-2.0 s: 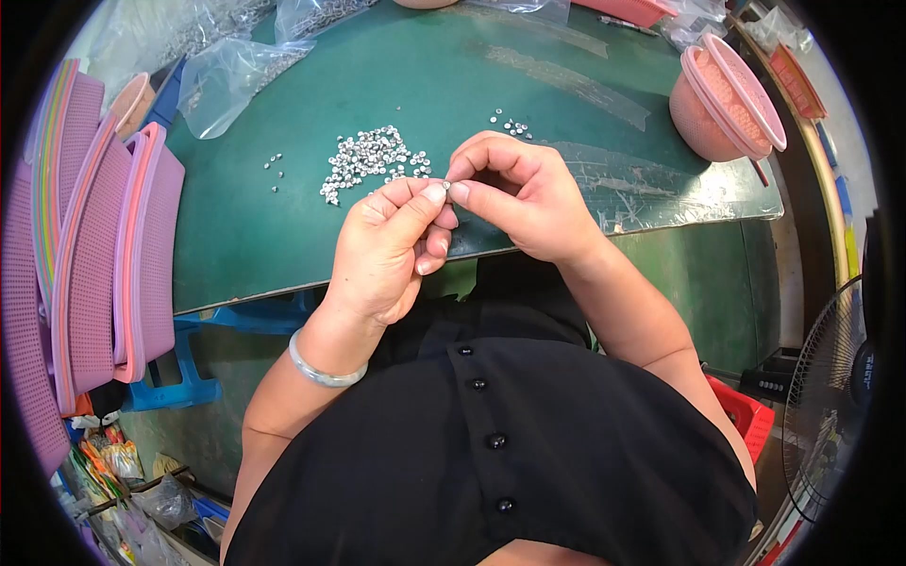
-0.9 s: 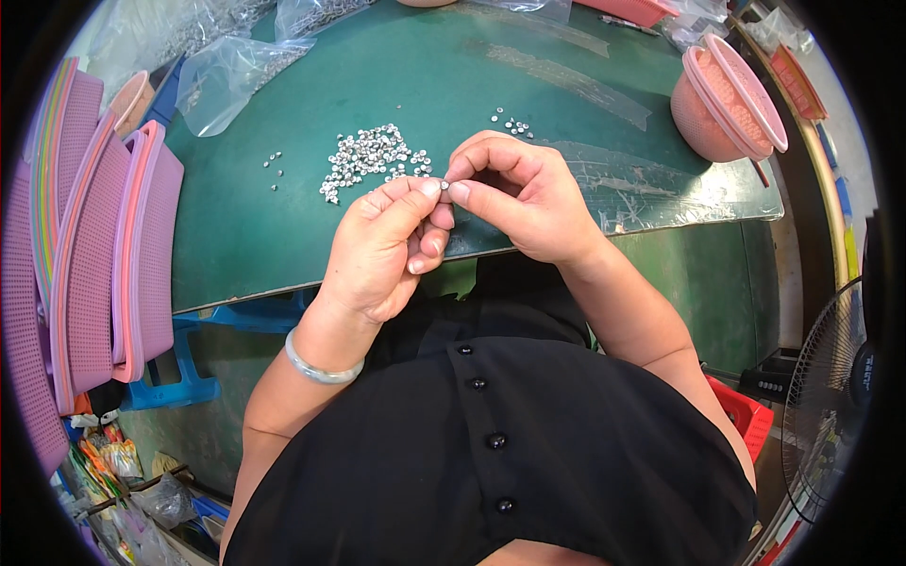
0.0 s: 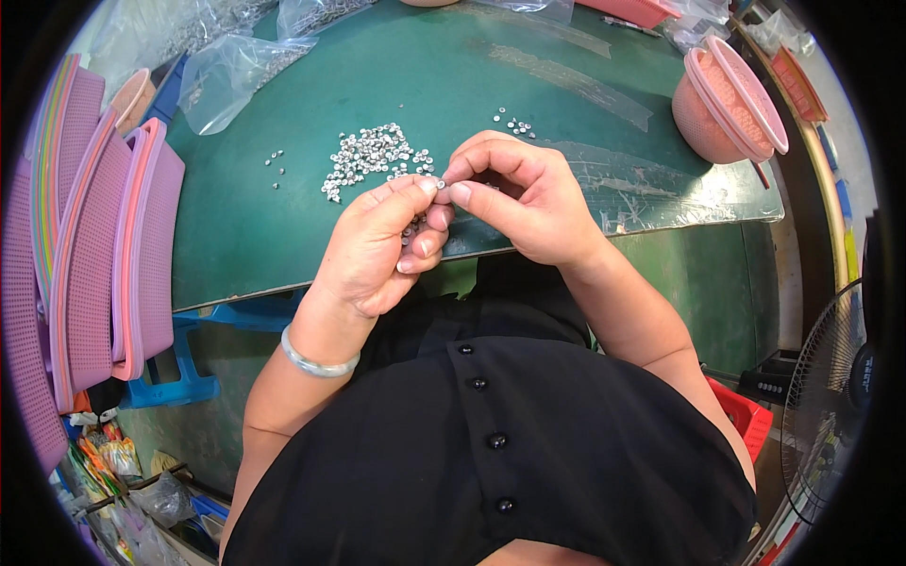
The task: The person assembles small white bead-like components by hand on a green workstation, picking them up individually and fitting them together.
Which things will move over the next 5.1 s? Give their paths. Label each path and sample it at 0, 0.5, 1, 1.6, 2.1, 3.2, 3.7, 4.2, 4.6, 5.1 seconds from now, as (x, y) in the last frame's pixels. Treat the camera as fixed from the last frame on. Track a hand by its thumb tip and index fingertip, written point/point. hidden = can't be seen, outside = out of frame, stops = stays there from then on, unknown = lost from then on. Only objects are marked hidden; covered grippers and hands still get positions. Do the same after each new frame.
small white bead component: (440, 184) (445, 189) (448, 190) (450, 189) (452, 190) (454, 191) stops
left hand: (426, 177)/(438, 197) (431, 181)/(443, 202) (434, 182)/(445, 202) (435, 181)/(446, 200) (437, 184)/(444, 196) stops
right hand: (459, 186)/(450, 182) (464, 186)/(452, 179) (467, 186)/(464, 182) (466, 186)/(464, 183) (469, 189)/(465, 187) stops

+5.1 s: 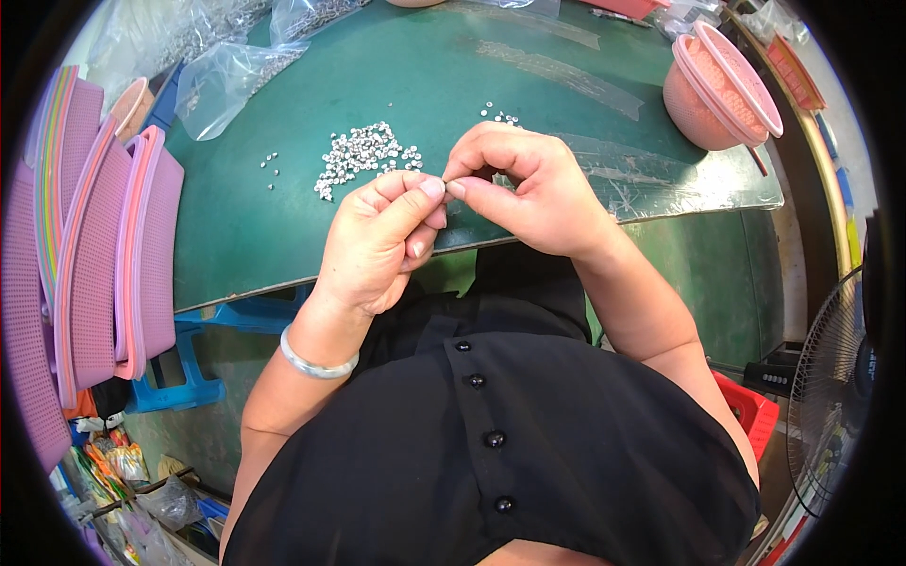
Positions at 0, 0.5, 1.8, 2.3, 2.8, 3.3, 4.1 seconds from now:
clear plastic bag of beads: (229, 82) (229, 82) (229, 82) (229, 82) (229, 82) (229, 82) (255, 63)
small white bead component: (446, 187) (440, 186) (425, 180) (419, 176) (424, 168) hidden hidden
handful of assembled beads: hidden hidden (393, 221) (392, 214) (398, 209) (218, 155) hidden
left hand: (433, 179)/(439, 192) (430, 182)/(434, 198) (408, 174)/(419, 188) (405, 172)/(415, 187) (409, 166)/(422, 187) (217, 107)/(222, 113) (243, 55)/(242, 63)
right hand: (462, 189)/(456, 185) (457, 188)/(448, 181) (441, 178)/(431, 174) (435, 175)/(422, 175) (452, 178)/(445, 171) (523, 183)/(520, 167) (535, 190)/(535, 174)

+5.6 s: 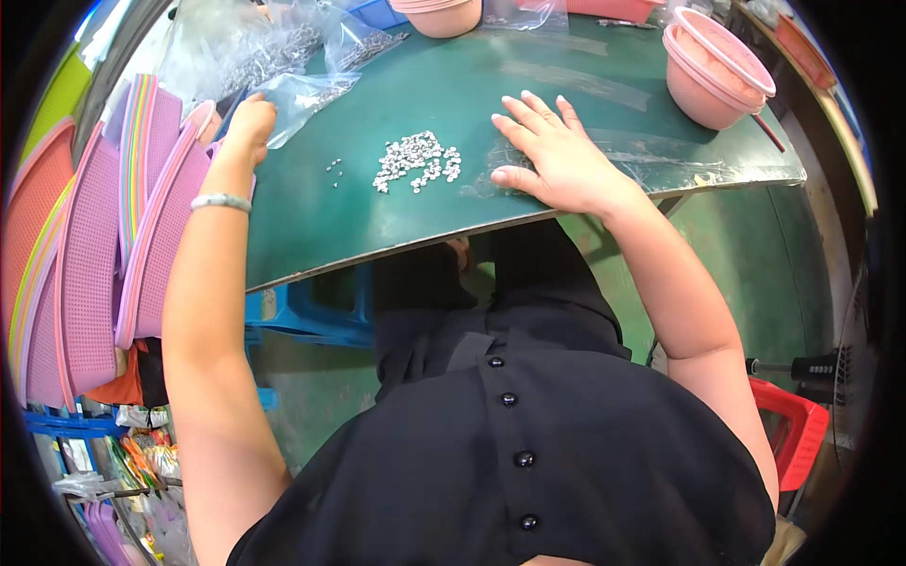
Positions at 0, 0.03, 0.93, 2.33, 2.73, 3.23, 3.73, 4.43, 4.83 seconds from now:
left hand: (271, 109)/(264, 95) (274, 108)/(268, 94) (404, 214)/(405, 168) (389, 242)/(397, 214) (386, 239)/(389, 214) (384, 237)/(389, 213) (401, 236)/(409, 211) (384, 229)/(381, 193) (374, 242)/(373, 206)
right hand: (495, 179)/(508, 119) (497, 177)/(507, 117) (447, 209)/(422, 156) (447, 223)/(421, 184) (445, 216)/(426, 187) (447, 204)/(441, 192) (442, 207)/(433, 194) (430, 211)/(446, 189) (421, 459)/(407, 443)

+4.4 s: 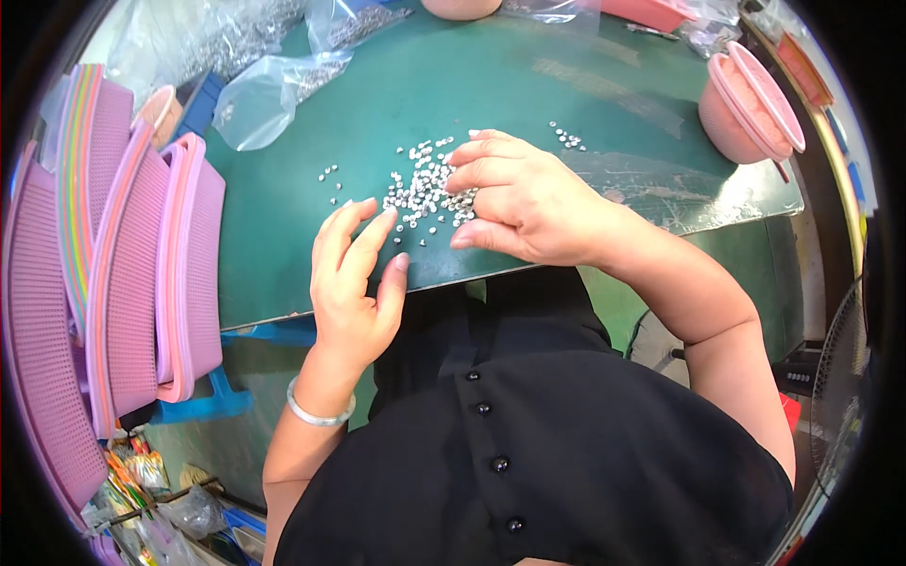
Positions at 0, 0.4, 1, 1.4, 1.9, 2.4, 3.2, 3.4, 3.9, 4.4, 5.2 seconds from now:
small white bead component: hidden hidden hidden hidden hidden hidden hidden (431, 249) (428, 242) (420, 246) (405, 252)
left hand: (397, 257)/(396, 217) (389, 277)/(390, 236) (382, 264)/(383, 231) (406, 255)/(410, 233) (412, 272)/(416, 252) (415, 282)/(422, 261) (422, 269)/(425, 256) (421, 268)/(422, 252) (420, 249)/(419, 240) (388, 251)/(388, 252) (388, 248)/(409, 234)
right hand: (465, 247)/(482, 219) (519, 545)/(517, 545) (590, 368)/(570, 355) (462, 227)/(462, 222) (470, 241)/(461, 237) (460, 236)/(453, 230) (464, 242)/(459, 238) (460, 242)/(454, 239) (474, 245)/(463, 241) (462, 253)/(458, 249) (438, 246)/(436, 237)

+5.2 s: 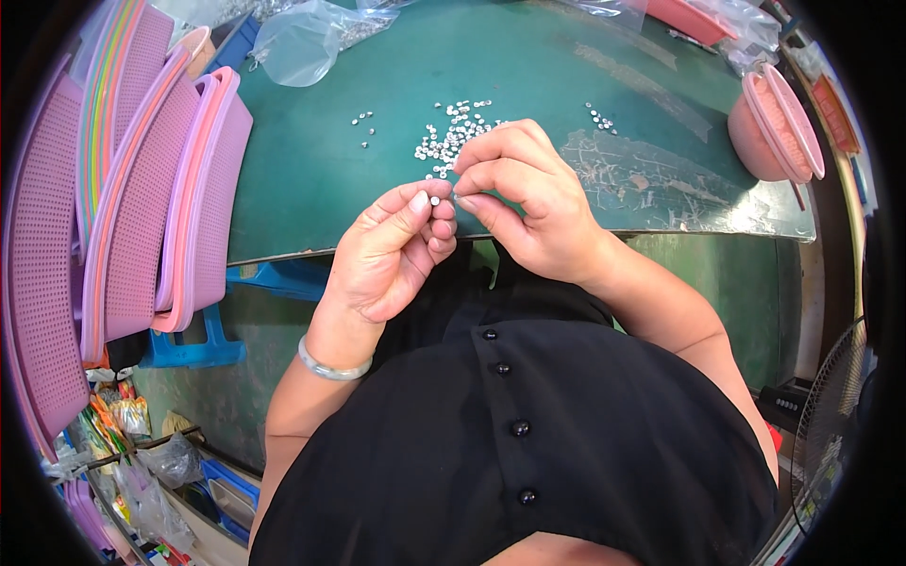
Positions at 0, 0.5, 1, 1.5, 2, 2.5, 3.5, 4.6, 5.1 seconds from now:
small white bead component: (435, 201) (450, 201) (451, 199) (456, 198) (453, 197) (456, 195) (453, 237) (464, 259) (465, 254)
left hand: (418, 195)/(441, 185) (432, 195)/(449, 198) (432, 189)/(448, 203) (435, 192)/(450, 202) (442, 202)/(452, 195) (448, 201)/(453, 193) (445, 232)/(455, 240) (453, 253)/(466, 261) (452, 255)/(465, 263)
right hand: (470, 199)/(471, 188) (466, 205)/(466, 192) (468, 205)/(468, 193) (474, 199)/(468, 189) (471, 198)/(465, 189) (472, 201)/(472, 191) (466, 238)/(465, 236) (480, 264)/(475, 267) unknown

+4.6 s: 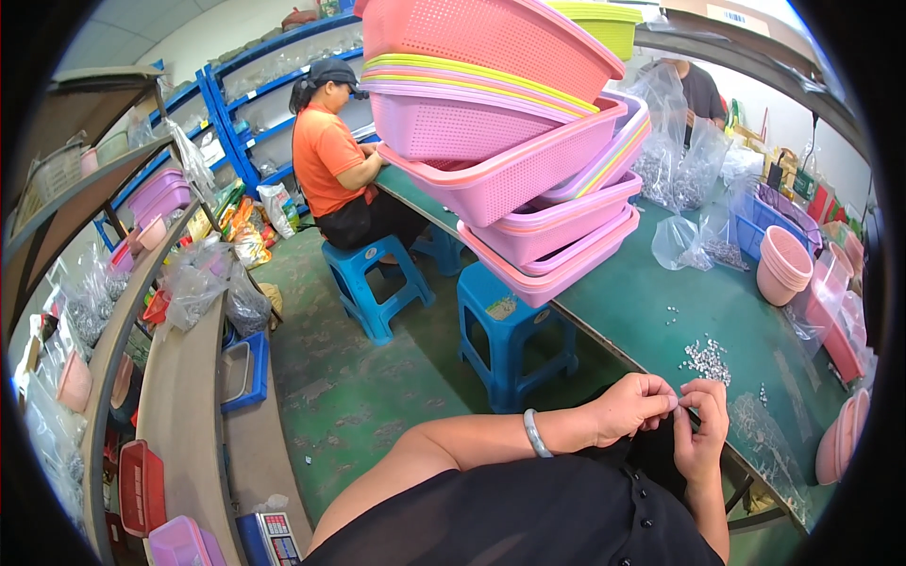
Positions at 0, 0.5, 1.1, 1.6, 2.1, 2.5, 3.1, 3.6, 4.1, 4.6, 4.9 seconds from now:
small white bead component: (678, 402) (677, 402) (678, 403) (675, 408) (678, 415) (682, 416) (687, 427) (697, 446) (702, 442) (705, 429) (700, 421)
left hand: (672, 399)/(672, 408) (672, 398)/(673, 407) (674, 399)/(674, 408) (668, 403)/(669, 409) (675, 408)/(676, 414) (680, 409)/(680, 416) (683, 420)/(681, 430) (695, 439)/(690, 449) (701, 435)/(695, 445) (703, 423)/(700, 431) (698, 414)/(695, 424)

